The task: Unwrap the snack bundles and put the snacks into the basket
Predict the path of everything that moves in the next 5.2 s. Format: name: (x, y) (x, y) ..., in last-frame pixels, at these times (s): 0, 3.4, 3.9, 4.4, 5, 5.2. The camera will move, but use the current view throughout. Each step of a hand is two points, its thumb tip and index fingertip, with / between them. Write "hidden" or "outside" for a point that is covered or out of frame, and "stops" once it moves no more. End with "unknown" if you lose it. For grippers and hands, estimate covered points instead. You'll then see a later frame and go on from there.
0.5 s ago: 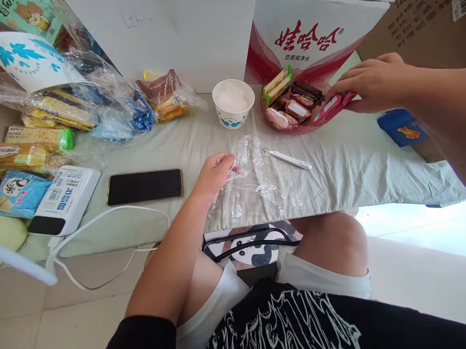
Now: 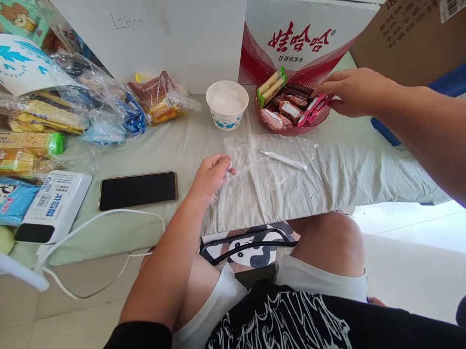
clear plastic wrap sheet: (261, 172) (233, 164) (234, 160) (252, 182) (254, 172) (254, 167)
left hand: (232, 161)/(227, 168) (228, 158)/(225, 169) (231, 159)/(226, 170) (233, 162)/(227, 171) (197, 146)/(202, 152) (256, 209)/(252, 190)

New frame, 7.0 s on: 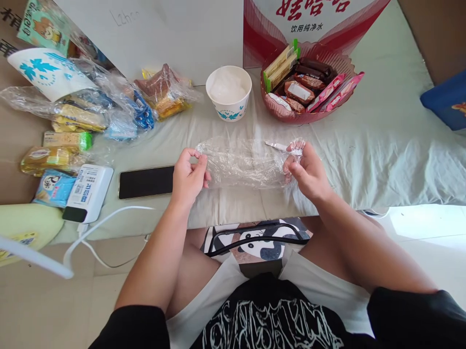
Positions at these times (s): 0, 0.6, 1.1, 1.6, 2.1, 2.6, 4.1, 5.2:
clear plastic wrap sheet: (246, 165) (243, 170) (246, 180) (253, 196) (259, 165) (263, 189) (256, 172) (254, 162)
left hand: (210, 155)/(200, 161) (199, 163)/(196, 162) (212, 169)/(209, 150) (239, 183)/(243, 168) (248, 168)/(249, 159) (244, 168)/(242, 169) (244, 168)/(245, 162) (231, 163)/(226, 154)
right hand: (285, 164)/(286, 153) (287, 174)/(285, 162) (283, 193)/(271, 166) (263, 191)/(256, 179) (268, 166)/(271, 168) (276, 171)/(271, 166) (267, 164)/(271, 147) (269, 167)/(278, 152)

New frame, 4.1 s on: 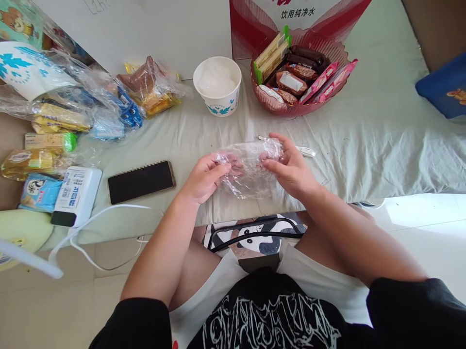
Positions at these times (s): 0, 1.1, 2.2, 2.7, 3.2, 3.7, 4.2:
clear plastic wrap sheet: (249, 168) (247, 157) (214, 81) (209, 84) hidden hidden hidden
white paper cup with blue leaves: (218, 85) (218, 85) (208, 95) (207, 95) (217, 85) stops
brown and yellow snack packets: (148, 86) (148, 86) (148, 86) (148, 86) (148, 95) (149, 97) (229, 160)
clear plastic wrap sheet: (156, 87) (156, 87) (156, 87) (156, 87) (151, 96) (149, 98) (239, 161)
left hand: (235, 164)/(237, 158) (223, 160)/(218, 150) (218, 156)/(221, 165) (214, 163)/(217, 170) (217, 161)/(222, 166) (219, 164)/(220, 170) (211, 148)/(223, 141)
right hand: (259, 160)/(264, 142) (262, 162)/(271, 147) (221, 80)/(216, 77) (191, 68)/(193, 79) (149, 97)/(156, 85) (150, 91)/(153, 83) unknown

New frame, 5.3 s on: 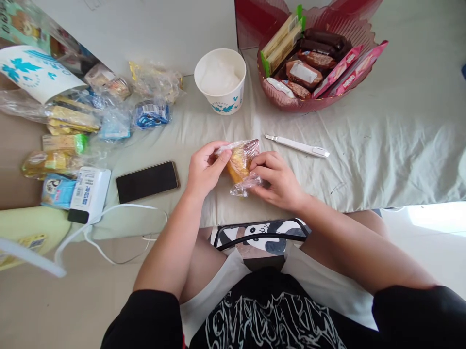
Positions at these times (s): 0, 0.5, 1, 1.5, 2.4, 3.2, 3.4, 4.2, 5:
brown and yellow snack packets: (242, 163) (240, 167) (240, 163) (247, 166) (245, 166) (268, 175) (271, 177) (269, 178) (272, 174)
clear plastic wrap sheet: (244, 167) (242, 166) (243, 162) (247, 165) (247, 165) (270, 175) (273, 176) (270, 178) (273, 172)
white craft knife: (298, 145) (298, 145) (298, 145) (298, 145) (294, 147) (290, 160) (289, 161) (284, 172) (295, 156)
left hand: (233, 151)/(230, 147) (240, 162)/(243, 162) (244, 165)/(242, 157) (249, 170)/(246, 162) (248, 172)/(231, 133) (264, 177)/(258, 140) (267, 175)/(253, 140) (270, 173)/(262, 151) (270, 174)/(267, 150)
right hand: (244, 184)/(250, 183) (245, 180)/(251, 180) (248, 171)/(252, 167) (252, 168)/(252, 152) (272, 156)/(270, 144) (279, 158)/(268, 157) (279, 163)/(267, 162) (278, 174)/(265, 156) (287, 155)/(286, 156)

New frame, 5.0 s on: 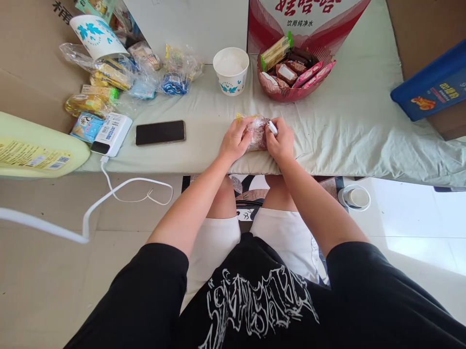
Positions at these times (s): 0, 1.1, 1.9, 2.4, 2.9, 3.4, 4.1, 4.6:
brown and yellow snack packets: (253, 134) (250, 127) (252, 128) (249, 130) (251, 140) (253, 137) (251, 138) (245, 140)
clear plastic wrap sheet: (254, 134) (252, 128) (253, 129) (251, 131) (243, 136) stops
white craft knife: (271, 126) (278, 132) (259, 140) (285, 126) (292, 135) stops
left hand: (252, 133)/(253, 121) (247, 131)/(247, 125) (249, 131)/(250, 131) (250, 134)/(239, 116) (234, 122)/(227, 126) (226, 130)/(221, 118) (223, 129)/(220, 138) (221, 126)/(221, 134)
right hand: (266, 125)/(266, 128) (272, 136)/(269, 139) (258, 148)/(256, 160) (288, 133)/(285, 132) (267, 147)/(258, 138) (268, 144)/(263, 135) (256, 153)/(254, 157) (247, 154)/(245, 128)

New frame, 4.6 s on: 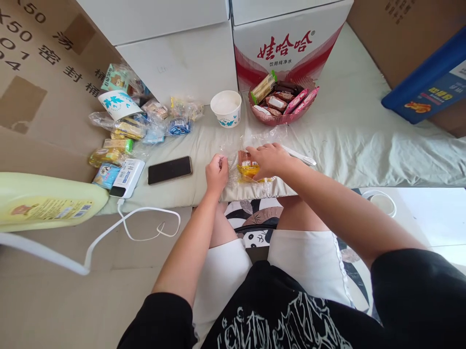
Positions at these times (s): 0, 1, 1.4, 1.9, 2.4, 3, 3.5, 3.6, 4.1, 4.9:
brown and yellow snack packets: (249, 165) (279, 76) (272, 93) (277, 93) stops
clear plastic wrap sheet: (246, 165) (259, 148) (244, 135) (238, 146) (248, 163) (245, 150) (250, 146) (251, 146) (248, 153) (253, 159)
left hand: (225, 156)/(227, 163) (225, 157)/(225, 162) (224, 156)/(226, 161) (228, 159)/(231, 162) (220, 153)/(222, 159) (207, 157)/(193, 148) (230, 160)/(230, 152) (228, 157)/(229, 157) (231, 181)/(222, 182) (215, 163)/(213, 175)
right hand: (254, 178)/(248, 153) (280, 92)/(281, 70) (268, 89)/(266, 74) (248, 127)/(242, 122) (276, 166)/(273, 162) (286, 148)/(282, 158) (286, 148)/(285, 161) (286, 148)/(285, 161) (284, 148)/(285, 162) (305, 155)/(295, 158)

